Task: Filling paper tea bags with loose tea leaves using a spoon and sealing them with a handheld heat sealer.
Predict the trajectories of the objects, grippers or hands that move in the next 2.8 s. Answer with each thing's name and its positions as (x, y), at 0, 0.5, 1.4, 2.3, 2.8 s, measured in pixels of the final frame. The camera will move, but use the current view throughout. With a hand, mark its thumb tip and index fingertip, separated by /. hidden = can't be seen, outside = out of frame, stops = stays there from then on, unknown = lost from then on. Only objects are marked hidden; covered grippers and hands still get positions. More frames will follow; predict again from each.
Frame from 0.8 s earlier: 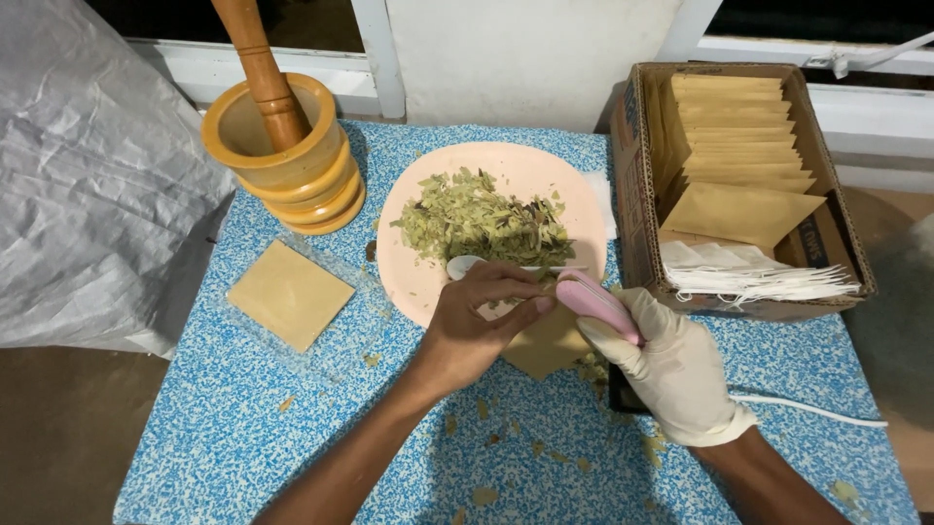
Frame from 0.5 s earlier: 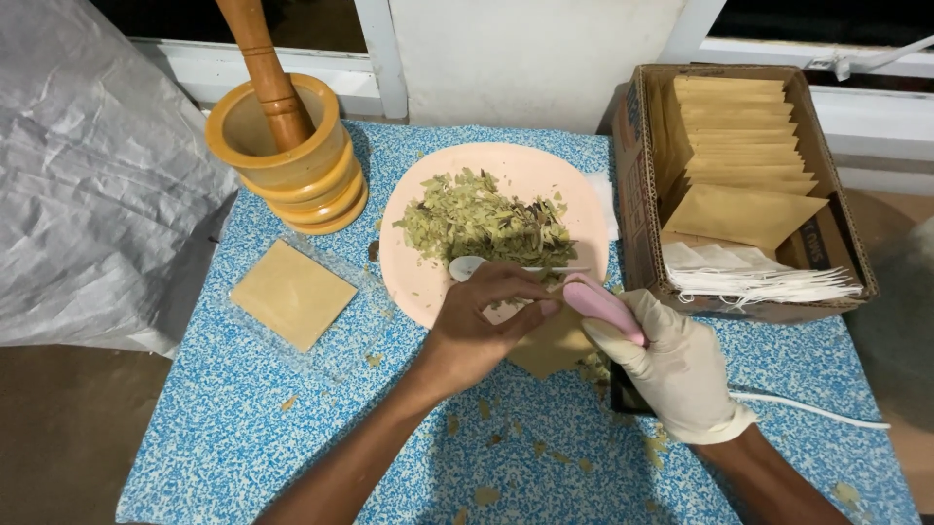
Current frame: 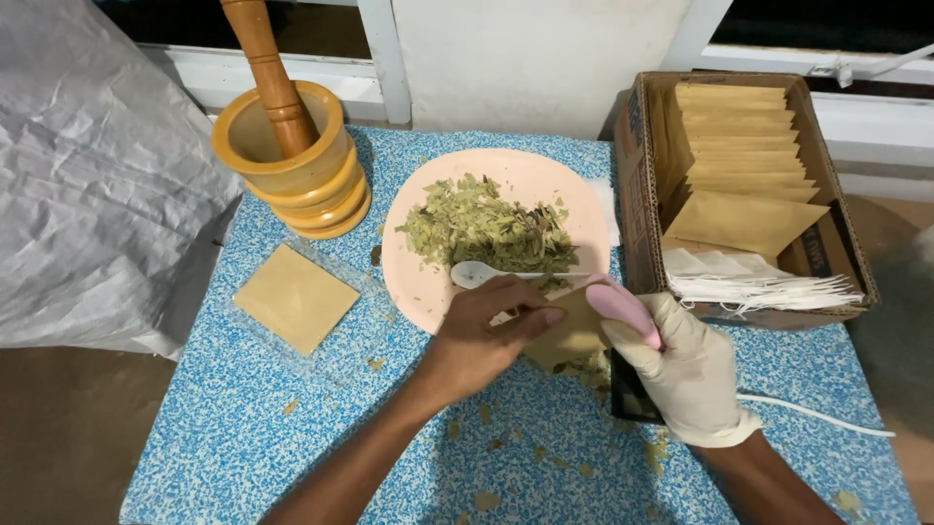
left hand: (553, 317)/(554, 311) (560, 336)/(555, 315) (565, 346)/(560, 306) (559, 329)/(561, 320) (572, 350)/(568, 290)

